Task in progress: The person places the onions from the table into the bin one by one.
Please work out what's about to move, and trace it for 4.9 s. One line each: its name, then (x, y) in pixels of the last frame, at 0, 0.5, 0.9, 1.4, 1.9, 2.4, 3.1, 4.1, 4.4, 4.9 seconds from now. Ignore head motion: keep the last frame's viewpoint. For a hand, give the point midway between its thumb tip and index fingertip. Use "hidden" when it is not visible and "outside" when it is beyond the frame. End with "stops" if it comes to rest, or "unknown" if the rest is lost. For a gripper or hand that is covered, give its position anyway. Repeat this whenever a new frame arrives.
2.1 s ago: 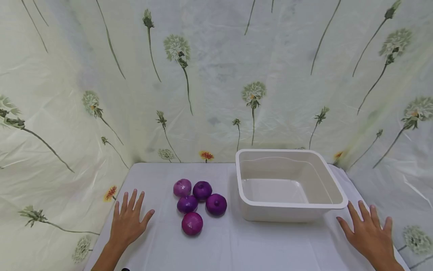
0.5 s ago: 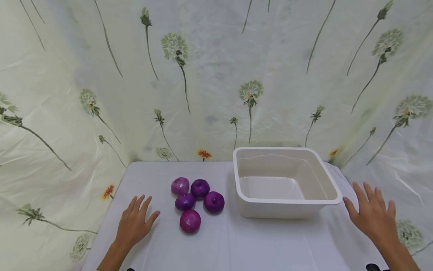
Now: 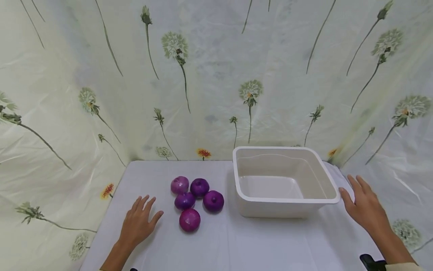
magenta onion: (189, 220) (189, 220) (189, 220) (189, 220) (189, 220) (191, 220) (191, 221) (204, 227) stops
left hand: (169, 203) (177, 205) (182, 206) (190, 208) (200, 211) (210, 217) (207, 221) (215, 219) (218, 225) (220, 225)
right hand: (349, 180) (337, 179) stops

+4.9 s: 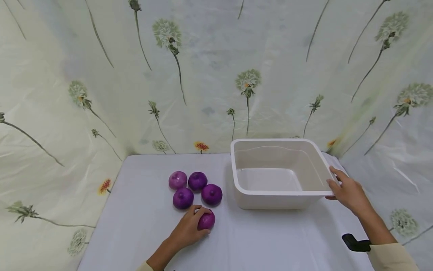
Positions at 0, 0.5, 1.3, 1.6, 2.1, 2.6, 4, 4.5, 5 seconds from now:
magenta onion: (206, 220) (205, 217) (209, 182) (219, 170) (240, 156) (270, 146) (280, 171) (278, 179) (276, 182)
left hand: (219, 218) (217, 214) (222, 181) (232, 170) (252, 157) (280, 148) (288, 175) (286, 183) (285, 186)

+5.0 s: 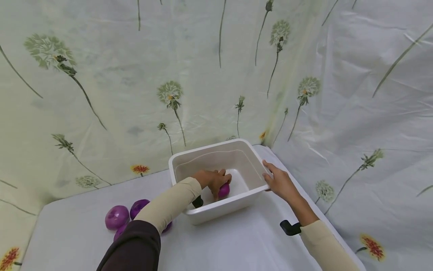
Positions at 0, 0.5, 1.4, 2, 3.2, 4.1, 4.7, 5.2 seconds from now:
left hand: (232, 190) (231, 190) (224, 166) (184, 171) (128, 226) (132, 226) stops

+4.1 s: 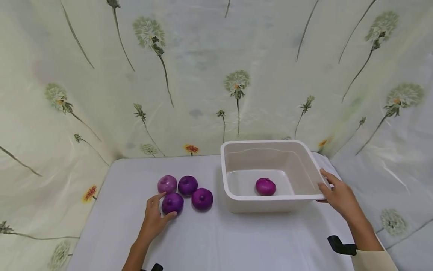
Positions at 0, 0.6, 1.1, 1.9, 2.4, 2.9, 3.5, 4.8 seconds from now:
dark purple onion: (173, 204) (172, 204) (172, 204) (172, 204) (170, 202) (174, 188) (198, 166) (263, 145)
left hand: (181, 200) (181, 199) (182, 199) (183, 201) (181, 198) (185, 184) (207, 163) (270, 143)

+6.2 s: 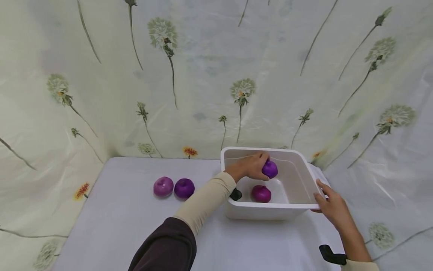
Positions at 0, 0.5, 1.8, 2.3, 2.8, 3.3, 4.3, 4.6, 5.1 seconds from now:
dark purple onion: (269, 169) (262, 179) (244, 188) (242, 190) (241, 190) (238, 189) stops
left hand: (275, 168) (269, 179) (250, 186) (249, 187) (249, 184) (255, 184) (221, 166) (204, 188) (183, 188)

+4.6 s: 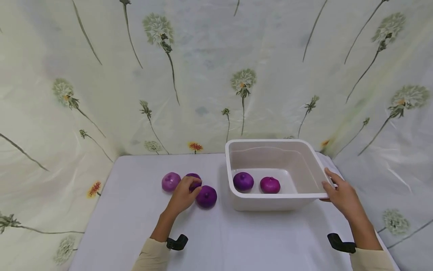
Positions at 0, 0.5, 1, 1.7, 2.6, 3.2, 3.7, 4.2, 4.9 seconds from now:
light purple onion: (171, 182) (171, 182) (171, 182) (171, 182) (168, 181) (171, 170) (185, 155) (218, 136) (271, 141)
left hand: (210, 183) (189, 183) (176, 178) (184, 178) (180, 178) (183, 167) (196, 153) (228, 136) (277, 141)

